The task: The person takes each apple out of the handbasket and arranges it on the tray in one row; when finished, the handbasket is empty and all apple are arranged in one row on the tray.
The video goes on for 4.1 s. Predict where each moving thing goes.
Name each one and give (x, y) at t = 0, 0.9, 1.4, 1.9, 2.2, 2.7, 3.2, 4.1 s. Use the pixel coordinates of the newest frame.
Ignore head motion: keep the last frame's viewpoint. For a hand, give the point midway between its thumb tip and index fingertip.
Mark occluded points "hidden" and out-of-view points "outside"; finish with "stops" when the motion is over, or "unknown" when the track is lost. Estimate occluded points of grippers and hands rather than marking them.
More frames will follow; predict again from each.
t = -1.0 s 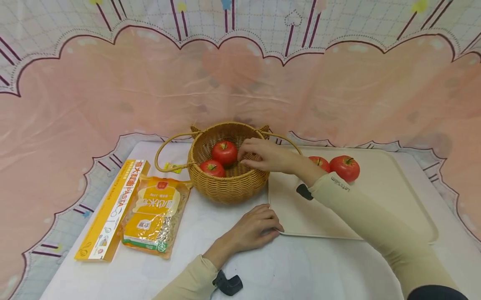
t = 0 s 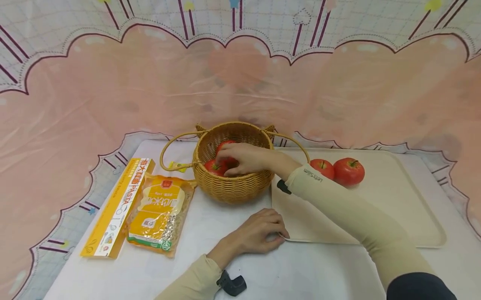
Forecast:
red apple: (215, 168) (217, 169) (221, 171) (226, 174) (227, 174) (227, 164) (239, 158) (274, 151)
right hand: (216, 171) (208, 172) (213, 174) (215, 181) (215, 181) (217, 167) (226, 158) (265, 149)

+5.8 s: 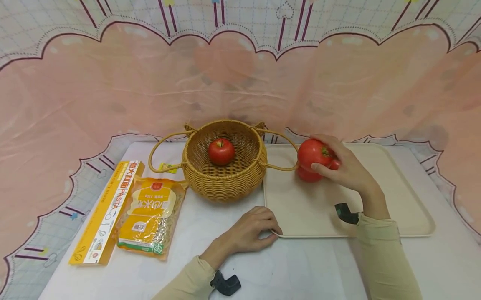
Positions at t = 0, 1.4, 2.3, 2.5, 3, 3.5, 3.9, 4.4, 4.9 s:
red apple: (316, 156) (341, 151) (358, 150) (360, 151) (367, 151) (370, 155) (369, 158) (366, 164) (364, 164)
right hand: (306, 152) (332, 145) (350, 143) (352, 143) (361, 142) (362, 144) (360, 148) (357, 153) (356, 152)

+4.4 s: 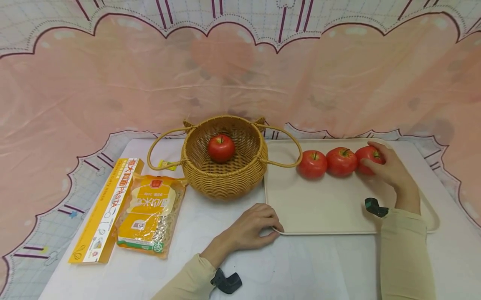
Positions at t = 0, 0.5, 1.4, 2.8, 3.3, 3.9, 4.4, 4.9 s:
right hand: (360, 148) (359, 147) (359, 147) (317, 145) (299, 147) (277, 147) (257, 146) (241, 149)

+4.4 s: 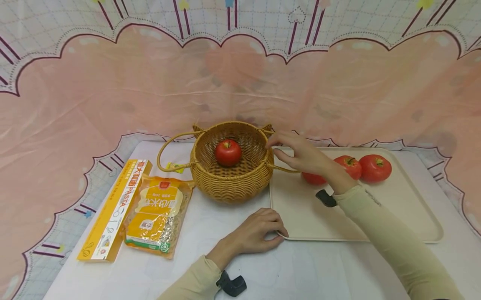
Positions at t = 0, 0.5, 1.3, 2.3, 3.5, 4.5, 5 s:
red apple: (228, 153) (228, 153) (228, 153) (227, 154) (229, 162) (235, 170) (234, 169)
right hand: (265, 151) (249, 153) (233, 152) (223, 156) (220, 163) (225, 176) (225, 175)

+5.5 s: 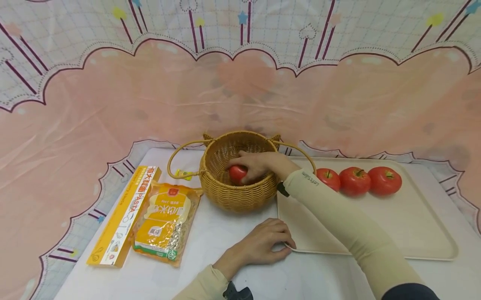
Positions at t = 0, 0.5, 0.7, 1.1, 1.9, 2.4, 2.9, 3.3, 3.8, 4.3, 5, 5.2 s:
red apple: (240, 172) (240, 166) (243, 163) (248, 161) (260, 156) (278, 155) (294, 162) (307, 168) (325, 170) (333, 170) (354, 166) (357, 166)
right hand: (229, 175) (228, 169) (230, 166) (234, 162) (248, 157) (267, 155) (284, 160) (298, 165) (316, 166) (325, 166) (348, 162) (350, 162)

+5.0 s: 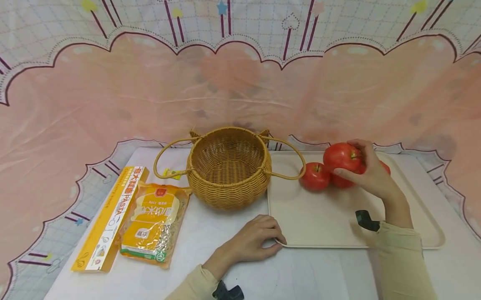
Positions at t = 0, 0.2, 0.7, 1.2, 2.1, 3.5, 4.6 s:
red apple: (343, 159) (346, 159) (362, 158) (374, 157) (398, 158) (404, 166) (398, 171)
right hand: (337, 155) (339, 156) (354, 154) (368, 151) (395, 151) (399, 158) (401, 159)

